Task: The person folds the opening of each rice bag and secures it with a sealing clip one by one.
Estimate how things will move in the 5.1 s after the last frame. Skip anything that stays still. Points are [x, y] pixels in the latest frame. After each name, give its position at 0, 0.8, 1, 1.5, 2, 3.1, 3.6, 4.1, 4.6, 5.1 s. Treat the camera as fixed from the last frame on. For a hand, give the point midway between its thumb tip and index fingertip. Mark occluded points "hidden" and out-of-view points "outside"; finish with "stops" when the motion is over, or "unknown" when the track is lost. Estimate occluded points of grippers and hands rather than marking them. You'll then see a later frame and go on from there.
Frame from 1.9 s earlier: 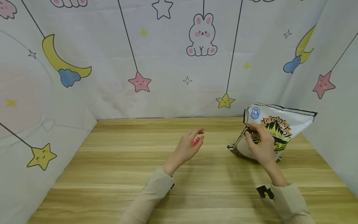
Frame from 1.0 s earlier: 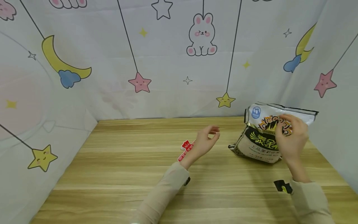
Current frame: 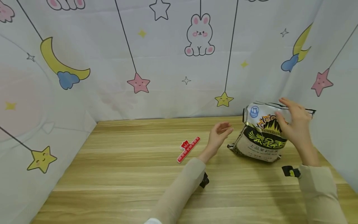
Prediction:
left hand: [227, 125] [238, 119] [240, 118] [241, 118] [242, 117] [240, 117] [242, 116] [240, 116] [243, 116] [244, 113]
right hand: [272, 106] [262, 103] [260, 103] [259, 104] [260, 101] [261, 102] [256, 106] [259, 105] [260, 105] [263, 105]

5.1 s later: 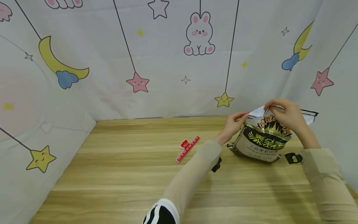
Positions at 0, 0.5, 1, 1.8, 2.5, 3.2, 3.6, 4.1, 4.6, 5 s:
left hand: [244, 114] [245, 115] [245, 115] [243, 116] [242, 115] [242, 118] [234, 121] [224, 130] [209, 134] [190, 134]

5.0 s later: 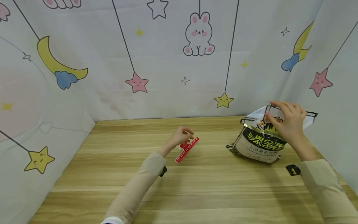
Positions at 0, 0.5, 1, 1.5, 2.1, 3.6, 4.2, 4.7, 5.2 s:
red and white sealing clip: [187, 149] [187, 149] [187, 149] [187, 150] [188, 150] [206, 136] [218, 129] [224, 127] [230, 125]
left hand: [190, 134] [178, 136] [180, 143] [181, 144] [183, 142] [203, 130] [213, 124] [219, 122] [224, 119]

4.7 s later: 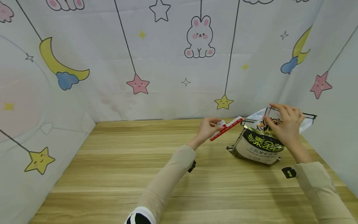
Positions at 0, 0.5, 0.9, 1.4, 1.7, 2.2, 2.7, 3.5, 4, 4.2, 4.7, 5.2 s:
red and white sealing clip: [225, 128] [231, 125] [232, 124] [233, 124] [235, 123] [243, 121] [250, 117] [258, 114] stops
left hand: [219, 124] [224, 121] [224, 119] [225, 119] [226, 118] [234, 115] [240, 112] [248, 108] [248, 108] [247, 109] [241, 113] [233, 118]
right hand: [262, 111] [263, 111] [263, 111] [263, 111] [263, 111] [262, 111] [263, 112] [266, 109] [266, 109] [265, 109] [265, 108] [266, 104]

